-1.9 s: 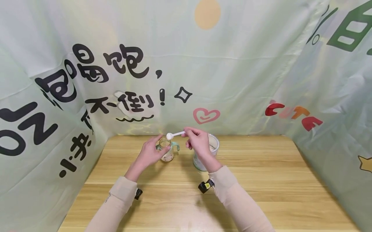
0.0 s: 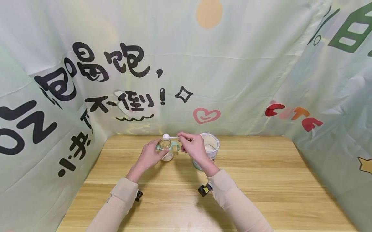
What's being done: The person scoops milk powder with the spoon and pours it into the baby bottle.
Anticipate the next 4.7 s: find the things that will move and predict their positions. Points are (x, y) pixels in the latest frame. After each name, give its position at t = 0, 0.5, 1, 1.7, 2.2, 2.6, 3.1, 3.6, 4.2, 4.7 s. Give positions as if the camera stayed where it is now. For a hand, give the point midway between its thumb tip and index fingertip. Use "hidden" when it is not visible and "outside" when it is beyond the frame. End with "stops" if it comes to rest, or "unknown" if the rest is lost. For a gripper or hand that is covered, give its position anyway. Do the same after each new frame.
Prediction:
right hand: (181, 137) (181, 138) (181, 139) (182, 139) (183, 139) (183, 140) (183, 140) (185, 137) (188, 135) (191, 134)

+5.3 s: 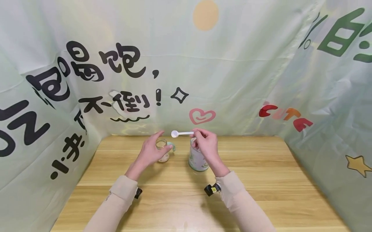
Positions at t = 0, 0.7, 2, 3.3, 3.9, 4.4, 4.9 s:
white plastic measuring spoon: (183, 133) (194, 133) (207, 137) (207, 143) (203, 145) (202, 147) (201, 147)
left hand: (170, 139) (182, 139) (198, 142) stops
right hand: (196, 132) (208, 131) (222, 136) (216, 140) (209, 142) (207, 146) (206, 147)

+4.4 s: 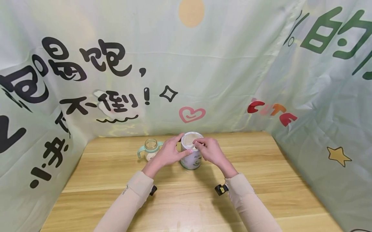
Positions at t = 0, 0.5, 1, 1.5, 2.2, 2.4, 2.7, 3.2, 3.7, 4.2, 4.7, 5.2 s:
white plastic measuring spoon: (193, 145) (192, 146) (192, 146) (193, 145) (196, 141) (196, 141) (197, 140) (197, 140) (197, 137) (198, 134) (192, 130) (182, 131)
left hand: (191, 142) (191, 142) (191, 142) (191, 142) (191, 142) (191, 142) (191, 142) (191, 142) (191, 142) (186, 137) (171, 131) (161, 132)
right hand: (197, 144) (197, 145) (197, 145) (198, 142) (204, 136) (206, 135) (208, 134) (210, 135) (211, 133) (212, 130) (207, 127) (195, 126)

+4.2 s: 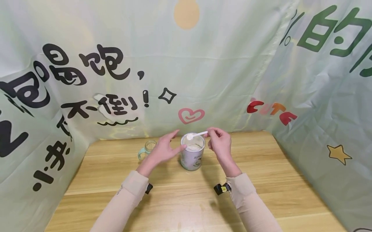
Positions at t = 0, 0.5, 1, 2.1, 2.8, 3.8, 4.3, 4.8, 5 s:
white plastic measuring spoon: (197, 135) (191, 131) (181, 132) (164, 136) (161, 138) (157, 141) stops
left hand: (185, 138) (170, 133) (161, 134) (150, 142) (153, 144) stops
right hand: (211, 130) (205, 127) (194, 127) (176, 130) (170, 133) (164, 139) stops

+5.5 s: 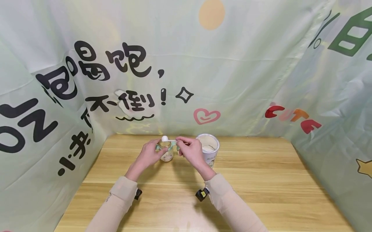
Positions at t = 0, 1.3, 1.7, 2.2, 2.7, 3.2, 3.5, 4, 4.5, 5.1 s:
white plastic measuring spoon: (170, 140) (170, 139) (172, 138) (174, 139) (176, 137) (181, 136) (185, 136) (192, 135) (197, 134) (204, 134)
left hand: (167, 145) (167, 144) (167, 145) (168, 145) (169, 141) (173, 139) (177, 139) (184, 139) (190, 140) (196, 142)
right hand: (179, 141) (181, 141) (183, 139) (184, 136) (188, 135) (194, 134) (198, 134) (206, 132) (212, 132) (218, 133)

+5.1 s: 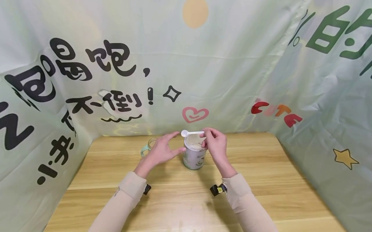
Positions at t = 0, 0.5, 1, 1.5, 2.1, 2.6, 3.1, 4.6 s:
white plastic measuring spoon: (192, 133) (196, 133) (200, 136) (200, 139) (197, 142) (195, 144) (194, 146) (199, 141)
left hand: (185, 141) (188, 141) (191, 142) (193, 142) stops
right hand: (207, 130) (211, 131) (214, 134) (209, 135) (203, 138) (201, 141) (200, 146) (208, 136)

